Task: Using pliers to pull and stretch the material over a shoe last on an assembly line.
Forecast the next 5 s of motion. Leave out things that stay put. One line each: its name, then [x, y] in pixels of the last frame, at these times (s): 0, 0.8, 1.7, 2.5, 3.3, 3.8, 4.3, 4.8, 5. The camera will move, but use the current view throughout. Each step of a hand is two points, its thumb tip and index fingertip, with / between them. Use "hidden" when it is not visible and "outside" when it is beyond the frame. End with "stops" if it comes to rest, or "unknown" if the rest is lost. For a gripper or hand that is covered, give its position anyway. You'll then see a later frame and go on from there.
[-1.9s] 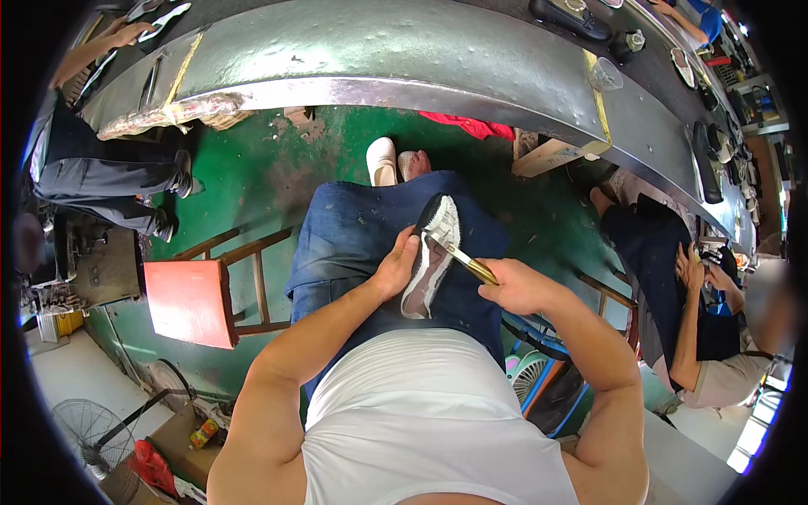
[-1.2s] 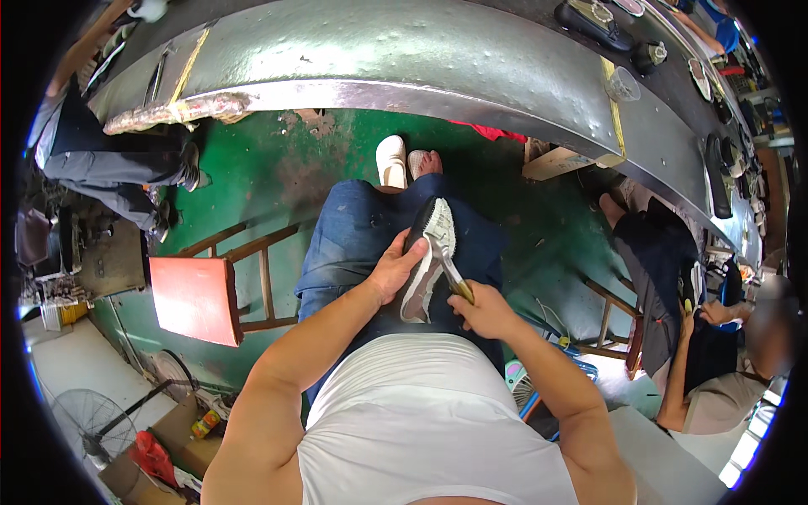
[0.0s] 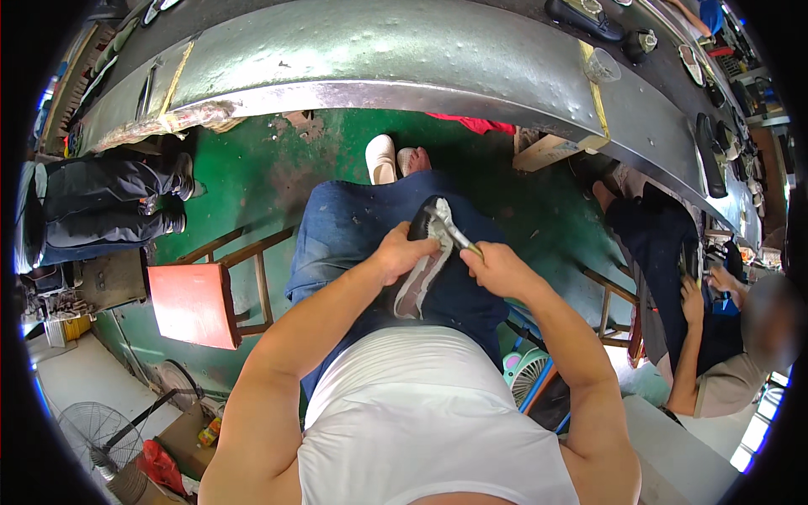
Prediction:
metal lasting pliers: [456, 235] [458, 295] [446, 294] [457, 225] outside [485, 1] outside outside outside
black and olive shoe on last: [422, 258] [427, 261] [426, 256] [429, 254] outside outside outside stops
left hand: [437, 245]/[428, 237] [431, 264]/[420, 227] [418, 308]/[397, 238] [437, 244]/[421, 224] outside outside outside outside outside
right hand: [464, 257]/[475, 264] [479, 311]/[482, 303] [456, 307]/[469, 303] [464, 236]/[477, 254] [494, 16]/[512, 13] [493, 18]/[511, 12] [495, 11]/[516, 5] [492, 6]/[515, 3] [509, 4]/[530, 3]

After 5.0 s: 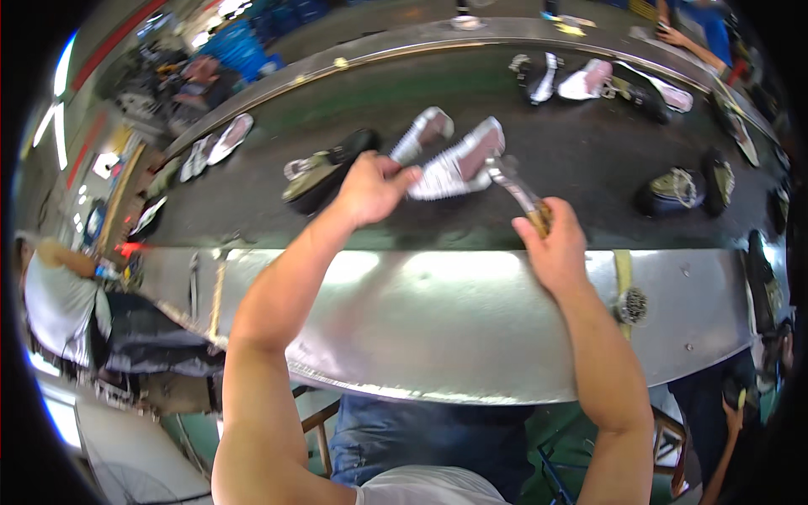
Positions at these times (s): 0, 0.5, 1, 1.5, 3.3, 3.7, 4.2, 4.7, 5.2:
metal lasting pliers: [521, 196] [518, 190] [538, 292] [462, 451] [469, 477] [463, 486] [472, 474] [467, 463] [462, 471]
black and olive shoe on last: [457, 164] [366, 340] [373, 343] [431, 485] [437, 476] [436, 476] [438, 474] [435, 476] [433, 480]
black and olive shoe on last: [419, 136] [336, 272] [330, 266] stops
left hand: [418, 175]/[397, 180] [345, 387]/[319, 323] [406, 324]/[387, 261] [435, 484]/[429, 446] [431, 453]/[435, 423] [434, 455]/[438, 427] [434, 450]/[437, 426] [430, 450]/[432, 430] [436, 459]/[440, 437]
right hand: [520, 221]/[546, 203] [517, 217]/[541, 196] [522, 332]/[536, 311] [455, 480]/[457, 454] [465, 498]/[466, 495] [461, 499]/[454, 497] [462, 486]/[467, 488] [463, 474]/[471, 465] [471, 490]/[479, 486]

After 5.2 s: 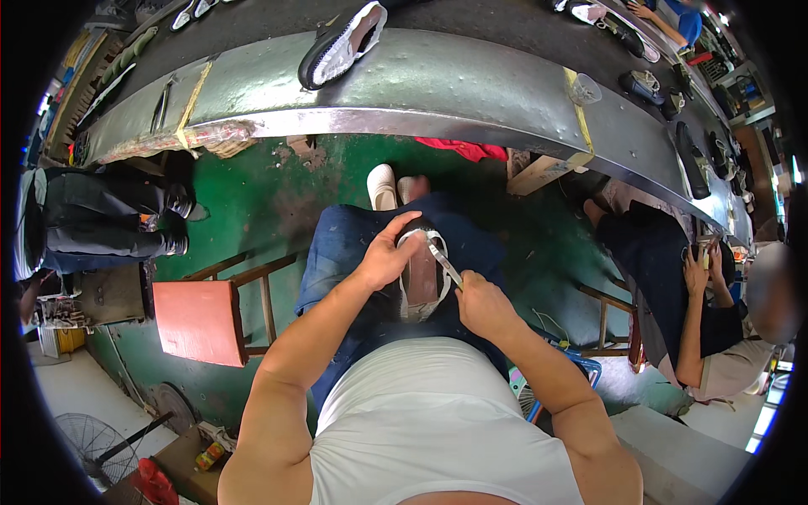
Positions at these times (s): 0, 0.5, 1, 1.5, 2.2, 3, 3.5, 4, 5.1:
metal lasting pliers: [447, 266] [455, 238] [460, 290] [457, 295] [445, 283] [445, 251] [461, 279] [488, 283] [440, 284]
black and olive shoe on last: [420, 269] [429, 267] [431, 268] [442, 268] [420, 262] [429, 262] [428, 265] [414, 255] [418, 268]
left hand: [423, 239]/[424, 216] [431, 235]/[431, 212] [415, 282]/[431, 248] [422, 309]/[409, 261] [393, 268]/[391, 258] [421, 288]/[425, 256] [417, 304]/[402, 256] [443, 220]/[432, 201] [411, 266]/[404, 244]
right hand: [459, 292]/[466, 287] [462, 250]/[468, 256] [468, 306]/[474, 300] [478, 305]/[472, 283] [465, 300]/[462, 283] [452, 261]/[465, 264] [461, 295]/[470, 303] [481, 305]/[478, 294] [446, 304]/[452, 299]

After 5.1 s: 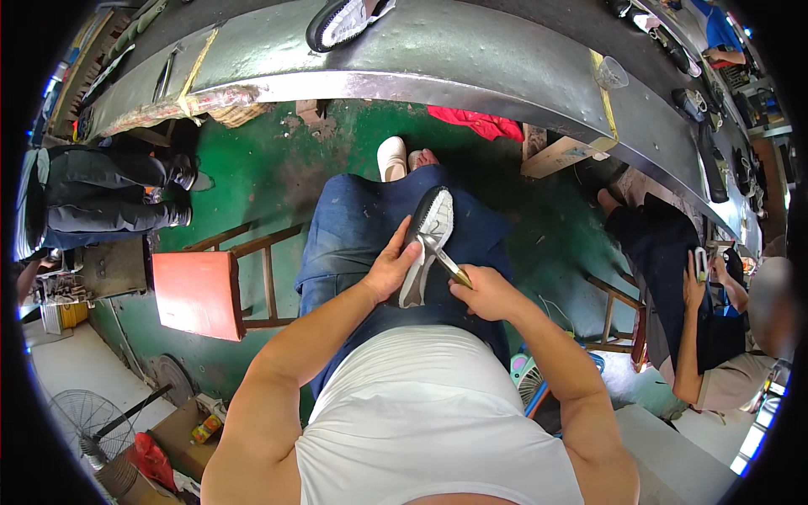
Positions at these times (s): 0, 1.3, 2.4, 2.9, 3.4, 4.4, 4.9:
metal lasting pliers: [448, 264] [449, 247] [549, 65] [547, 73] [549, 71] [470, 240] [458, 242]
black and olive shoe on last: [425, 245] [428, 249] [481, 45] outside outside stops
black and olive shoe on last: [347, 20] [347, 20] [347, 20] [347, 24] [347, 29] [417, 241] [422, 240]
left hand: [419, 243]/[412, 219] [426, 258]/[398, 218] [451, 25]/[425, 28] outside outside [415, 214]/[411, 176] [427, 215]/[426, 174]
right hand: [453, 285]/[460, 280] [453, 262]/[470, 264] [554, 87]/[569, 78] [552, 87]/[569, 78] [556, 89]/[573, 80] [470, 269]/[468, 266] [453, 263]/[446, 262]

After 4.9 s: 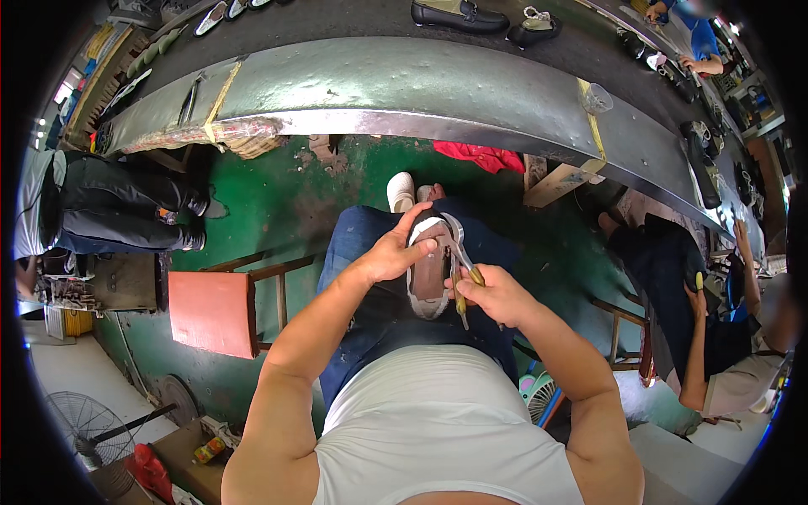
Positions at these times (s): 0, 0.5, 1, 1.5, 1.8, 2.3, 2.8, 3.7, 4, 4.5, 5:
metal lasting pliers: [462, 263] [467, 247] [458, 253] [450, 257] [462, 280] [458, 278] [495, 266] [473, 273] [459, 260] [489, 232] [488, 256]
black and olive shoe on last: [429, 265] [433, 265] [428, 266] [422, 267] [412, 256] [387, 271] [408, 257] [433, 310] [430, 303] [437, 259] [443, 276]
left hand: [433, 239]/[431, 203] [437, 259]/[437, 205] [431, 227]/[432, 205] [423, 229]/[426, 208] [400, 211]/[403, 193] [357, 207]/[396, 191] [403, 240]/[399, 199] [432, 339]/[430, 275] [438, 327]/[423, 264] [429, 270]/[426, 238] [423, 290]/[445, 269]
right hand: [457, 282]/[452, 282] [469, 271]/[468, 270] [456, 269]/[456, 276] [452, 277]/[461, 275] [467, 300]/[467, 296] [473, 302]/[456, 303] [494, 286]/[484, 283] [452, 288]/[455, 274] [442, 276]/[442, 266] [467, 248]/[470, 249] [475, 284]/[481, 270]

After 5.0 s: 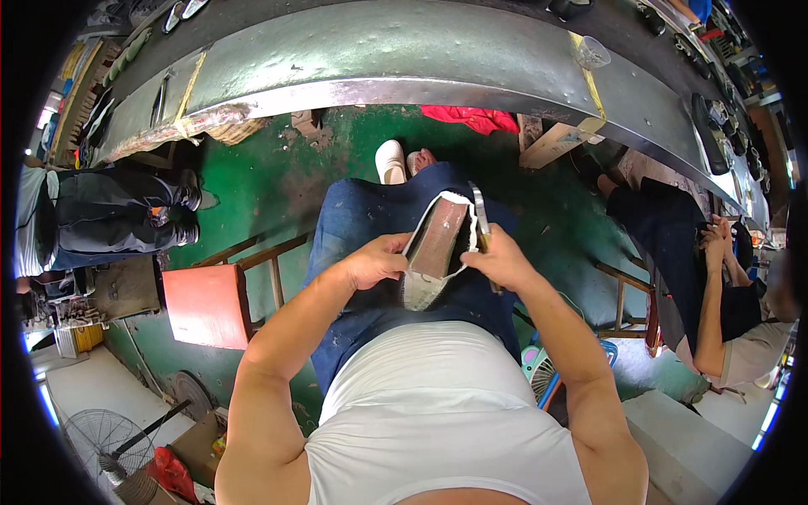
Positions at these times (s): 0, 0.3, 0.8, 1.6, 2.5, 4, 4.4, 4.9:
metal lasting pliers: [481, 225] [484, 275] [460, 262] [438, 279] [476, 248] [471, 257] [495, 259] [463, 267]
black and olive shoe on last: [436, 247] [437, 249] [445, 247] [436, 238] [437, 235] [427, 232] [424, 229] [433, 248]
left hand: [412, 266]/[434, 242] [427, 289]/[418, 239] [422, 293]/[419, 239] [398, 235]/[412, 233] [426, 259]/[434, 228] [409, 277]/[399, 221] [445, 186]/[439, 161] [417, 238]/[413, 233]
right hand: [468, 256]/[474, 240] [495, 301]/[486, 276] [495, 274]/[482, 243] [452, 294]/[458, 287] [484, 265]/[492, 263] [466, 278]/[469, 276] [487, 283]/[484, 274] [471, 294]/[467, 292]

